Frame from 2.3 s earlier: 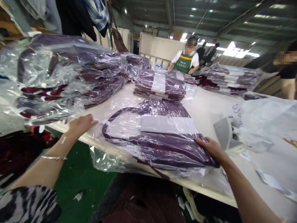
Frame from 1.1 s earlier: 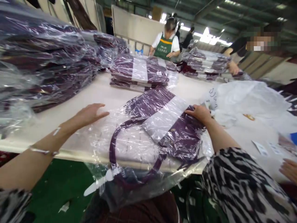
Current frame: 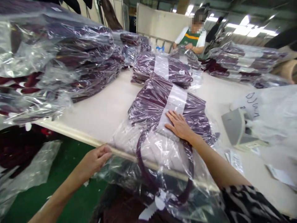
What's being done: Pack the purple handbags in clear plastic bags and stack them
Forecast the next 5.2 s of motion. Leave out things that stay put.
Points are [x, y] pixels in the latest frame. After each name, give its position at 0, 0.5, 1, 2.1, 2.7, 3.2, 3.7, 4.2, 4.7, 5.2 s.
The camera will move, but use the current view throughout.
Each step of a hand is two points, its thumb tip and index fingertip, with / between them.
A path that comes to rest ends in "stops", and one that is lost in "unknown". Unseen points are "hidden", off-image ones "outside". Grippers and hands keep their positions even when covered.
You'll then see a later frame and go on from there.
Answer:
purple handbag in clear plastic bag: [168, 120] [170, 129] [169, 132] [170, 135] [172, 138] [172, 137] [172, 139] [170, 136] [168, 124] [169, 126]
left hand: [112, 154]/[108, 156] [96, 182]/[97, 185] [105, 169]/[108, 163] [125, 211]/[125, 205] outside/[167, 216] [162, 222]/[157, 219] outside [159, 213]/[158, 205] [170, 202]/[167, 185] [135, 173]/[138, 169]
right hand: [165, 125]/[165, 113] [157, 139]/[158, 122] [230, 213]/[223, 205] outside outside outside outside outside [169, 175]/[169, 181] [202, 200]/[205, 191]

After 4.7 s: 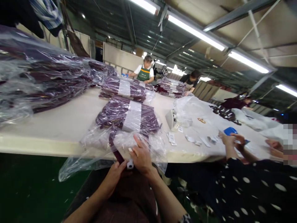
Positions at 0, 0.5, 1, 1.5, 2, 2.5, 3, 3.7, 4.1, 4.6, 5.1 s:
purple handbag in clear plastic bag: [130, 121] [130, 123] [127, 126] [126, 125] [127, 118] [131, 119] [130, 121] stops
left hand: [131, 160]/[131, 159] [105, 155]/[108, 155] [43, 186]/[48, 185] [53, 172]/[46, 188] [96, 128]/[102, 121] [109, 121]/[108, 123] [122, 126]/[119, 126] [122, 125]/[120, 126] [122, 126]/[120, 126] [120, 126]/[119, 126] [107, 119]/[100, 111]
right hand: [132, 151]/[132, 155] [152, 157]/[153, 151] [160, 189]/[156, 187] [67, 200]/[77, 158] [114, 125]/[115, 127] [129, 126]/[128, 128] [175, 116]/[175, 117] [179, 124]/[181, 125] [144, 120]/[146, 123] [127, 129]/[135, 129] [162, 127]/[166, 130]

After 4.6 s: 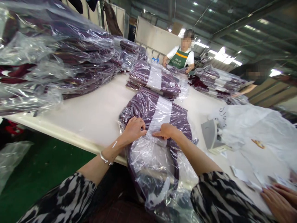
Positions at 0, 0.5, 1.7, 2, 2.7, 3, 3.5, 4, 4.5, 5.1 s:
purple handbag in clear plastic bag: [156, 125] [157, 127] [163, 136] [162, 132] [163, 144] [165, 150] [172, 164] [175, 169] [178, 174] [178, 171]
left hand: [144, 130]/[143, 130] [131, 118]/[124, 107] [181, 201]/[187, 202] [163, 209]/[161, 197] outside/[166, 216] outside/[168, 222] [180, 221]/[183, 205] outside/[182, 222] outside [186, 221]/[181, 217]
right hand: [151, 135]/[161, 138] [198, 145]/[203, 150] [220, 191]/[211, 170] [177, 159]/[169, 146] [227, 185]/[220, 180] [244, 203]/[231, 198] outside outside outside outside

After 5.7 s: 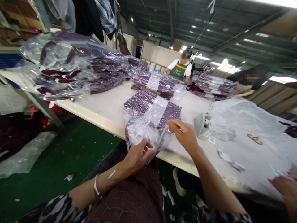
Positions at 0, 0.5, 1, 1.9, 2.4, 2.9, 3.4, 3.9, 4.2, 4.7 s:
purple handbag in clear plastic bag: [152, 116] [151, 111] [152, 110] [152, 110] [151, 110] [150, 112] [148, 110] [148, 108] [149, 109] [150, 110]
left hand: [152, 151]/[151, 148] [147, 142]/[144, 148] [148, 127]/[149, 124] [146, 125]/[149, 122] [146, 125]/[149, 122] [147, 127]/[149, 122] [147, 127]/[149, 122] [146, 125]/[147, 125] [147, 131]/[147, 126] [145, 128]/[148, 125]
right hand: [170, 124]/[166, 124] [152, 119]/[150, 121] [149, 119]/[152, 120] [218, 126]/[218, 130] [215, 123]/[218, 126] unknown

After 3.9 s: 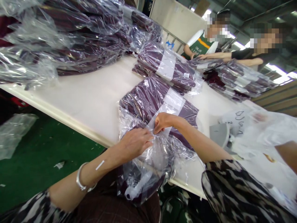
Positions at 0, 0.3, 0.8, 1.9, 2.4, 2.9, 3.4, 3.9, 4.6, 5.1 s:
purple handbag in clear plastic bag: [158, 115] [159, 115] [161, 119] [162, 119] [163, 120] [159, 122] [157, 116] [157, 117] [161, 120] [165, 118]
left hand: [153, 144]/[153, 141] [151, 150]/[153, 142] [150, 146]/[154, 141] [149, 144]/[154, 141] [149, 144]/[155, 141] [150, 148]/[153, 143] [151, 149]/[153, 142] [150, 151]/[152, 144] [120, 102]/[121, 92] [127, 103]/[135, 107]
right hand: [154, 134]/[158, 132] [155, 133]/[160, 126] [250, 144]/[249, 144] [233, 141]/[236, 148] [247, 156]/[249, 158] [223, 158]/[227, 164] [151, 133]/[157, 135] [158, 131]/[165, 130] [164, 117]/[166, 106] [190, 153]/[182, 143]

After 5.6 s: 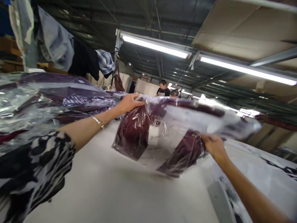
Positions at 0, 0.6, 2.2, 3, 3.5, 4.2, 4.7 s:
purple handbag in clear plastic bag: [160, 135] [150, 127] [147, 126] stops
purple handbag in clear plastic bag: [53, 85] [53, 85] hidden [82, 133] [132, 201] [136, 190] [142, 186]
left hand: [143, 102]/[140, 103] [142, 128]/[143, 121] unknown
right hand: [199, 128]/[197, 133] [158, 129]/[159, 124] [113, 138]/[116, 138] [107, 134]/[106, 134] [168, 219]/[167, 220] [176, 193]/[177, 194] [182, 195]/[192, 189]

